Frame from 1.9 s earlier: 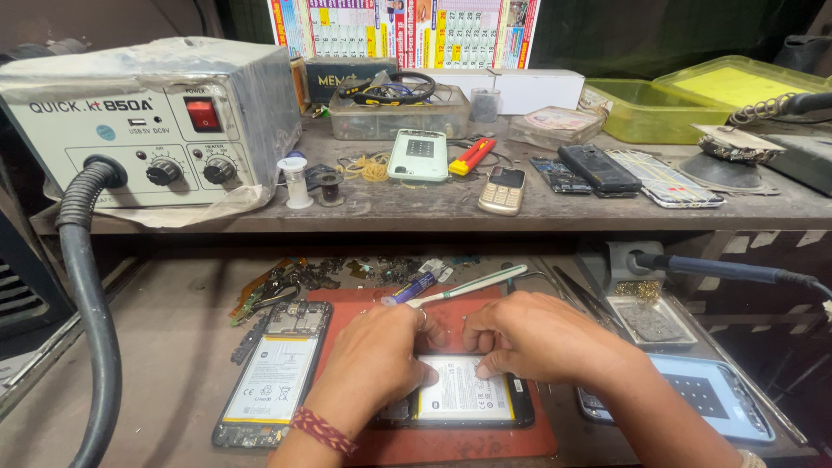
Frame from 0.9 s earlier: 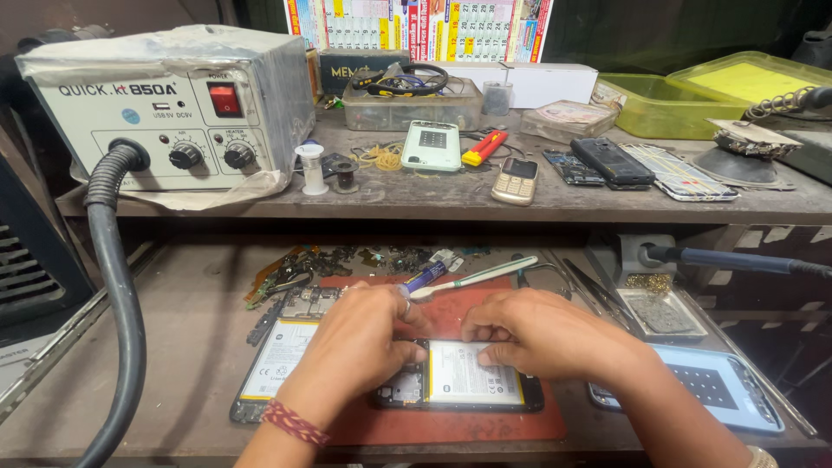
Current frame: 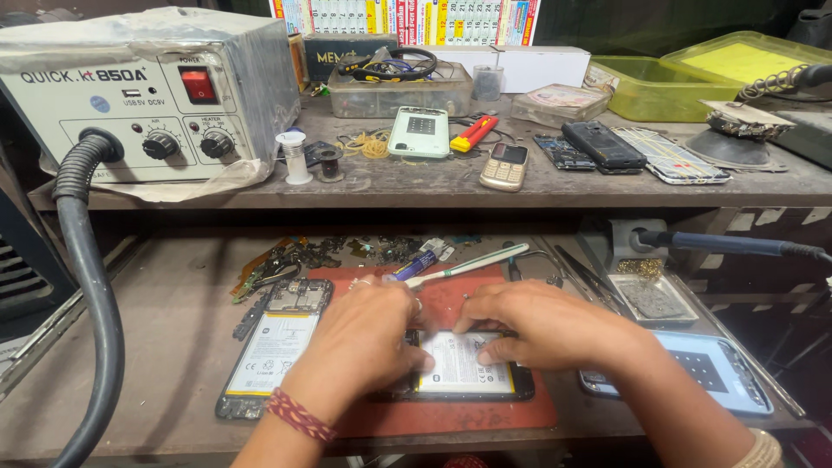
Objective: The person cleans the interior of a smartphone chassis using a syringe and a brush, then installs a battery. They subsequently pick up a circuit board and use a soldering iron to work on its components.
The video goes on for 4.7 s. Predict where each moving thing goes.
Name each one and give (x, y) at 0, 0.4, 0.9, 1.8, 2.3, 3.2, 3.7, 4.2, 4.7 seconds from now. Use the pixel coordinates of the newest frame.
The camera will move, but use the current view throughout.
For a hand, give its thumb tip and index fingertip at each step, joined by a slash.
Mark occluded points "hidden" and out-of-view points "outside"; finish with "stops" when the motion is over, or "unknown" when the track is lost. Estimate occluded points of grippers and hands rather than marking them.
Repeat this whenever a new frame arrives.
small phone circuit board: hidden hidden hidden hidden hidden hidden hidden (552, 328) (544, 308)
left hand: (426, 368)/(430, 329) (435, 368)/(443, 328) (455, 391)/(457, 346) (407, 330)/(405, 329) (412, 334)/(412, 331) (407, 332)/(407, 325) (423, 340)/(427, 320) (434, 346)/(438, 322) (441, 308)/(440, 286)
right hand: (486, 362)/(458, 329) (497, 312)/(474, 301) (495, 354)/(472, 324) (485, 363)/(437, 333) (491, 361)/(436, 334) (493, 359)/(439, 335) (491, 359)/(445, 325) (515, 306)/(476, 284) (547, 316)/(517, 272)

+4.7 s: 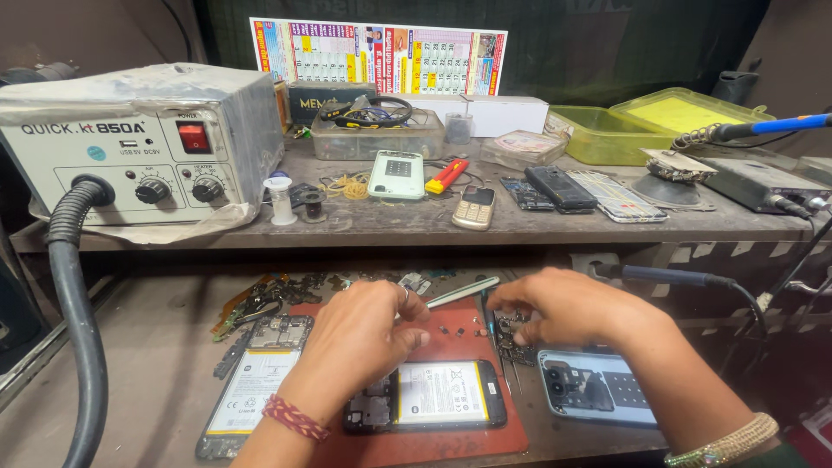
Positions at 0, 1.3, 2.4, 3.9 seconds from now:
small phone circuit board: (512, 337) (461, 319) (433, 303) (503, 301)
grey-blue soldering iron: (650, 274) (650, 274) (650, 274) (679, 255)
left hand: (418, 339)/(417, 319) (431, 318)/(430, 294) (416, 300)/(429, 277) (486, 294)/(501, 263)
right hand: (515, 344)/(488, 304) (472, 356)/(426, 286) (446, 338)/(422, 267) (672, 258)/(668, 246)

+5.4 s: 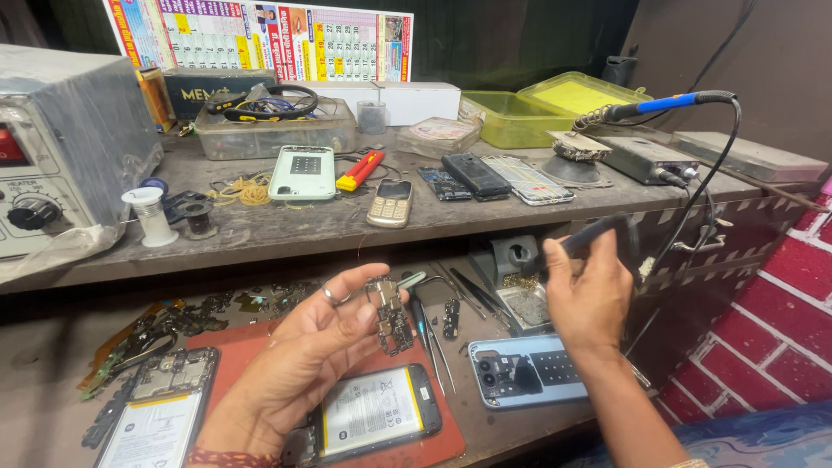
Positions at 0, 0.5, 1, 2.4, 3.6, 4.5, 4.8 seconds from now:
small phone circuit board: (390, 316) (380, 320) (356, 319) (318, 346) stops
grey-blue soldering iron: (572, 243) (558, 249) (567, 242) (432, 243) (415, 257) stops
left hand: (366, 312)/(382, 273) (357, 315)/(375, 276) (332, 313)/(352, 275) (286, 354)/(314, 304) (294, 340)/(320, 308) stops
right hand: (549, 239)/(571, 239) (535, 260)/(549, 251) (542, 241)/(559, 236) (449, 235)/(433, 230) (432, 254)/(426, 247) (409, 262)/(409, 248) (417, 260)/(417, 246)

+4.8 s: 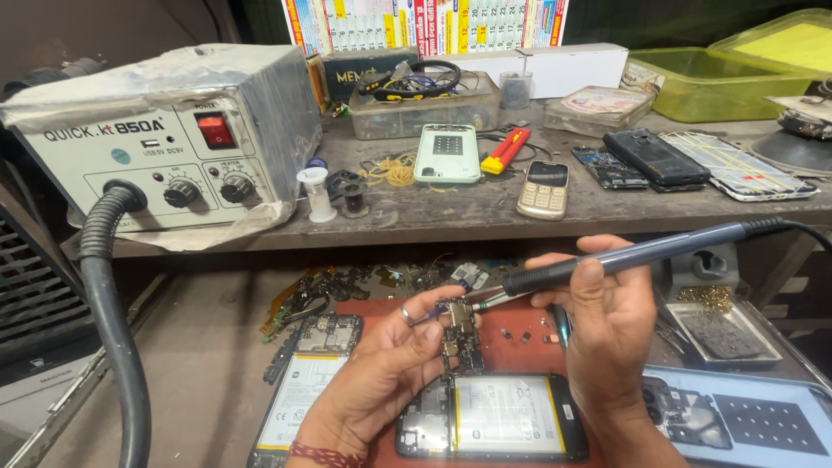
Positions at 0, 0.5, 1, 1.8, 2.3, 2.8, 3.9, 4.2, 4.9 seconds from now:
right hand: (587, 260)/(582, 243) (575, 264)/(576, 252) (572, 267)/(576, 263) (571, 270)/(574, 263) (564, 268)/(569, 262) (581, 266)/(578, 260) (579, 263)/(580, 263) (574, 267)/(575, 266) (587, 266)/(583, 265)

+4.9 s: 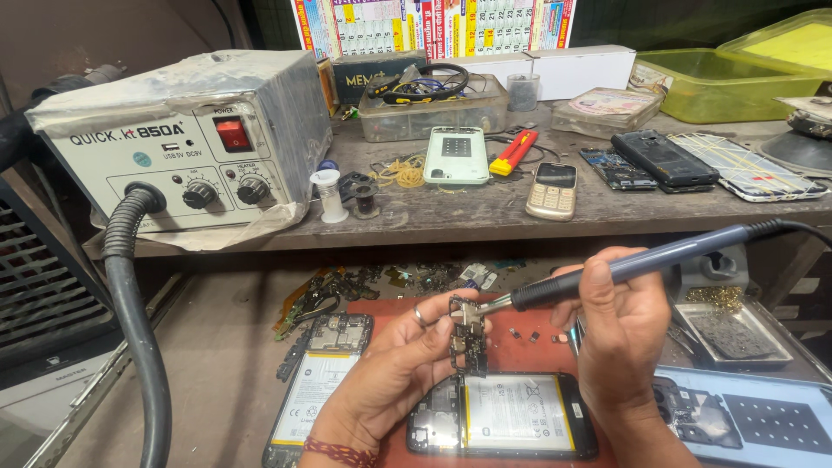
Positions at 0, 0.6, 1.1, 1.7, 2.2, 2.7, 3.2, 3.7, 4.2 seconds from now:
grey-blue soldering iron: (615, 270) (604, 271) (599, 272) (588, 273) (594, 276) (602, 273) stops
right hand: (595, 263)/(591, 262) (579, 267)/(578, 266) (573, 268)/(572, 267) (563, 267)/(566, 264) (562, 278)/(561, 258) (568, 265)/(575, 265) (560, 269)/(573, 266) stops

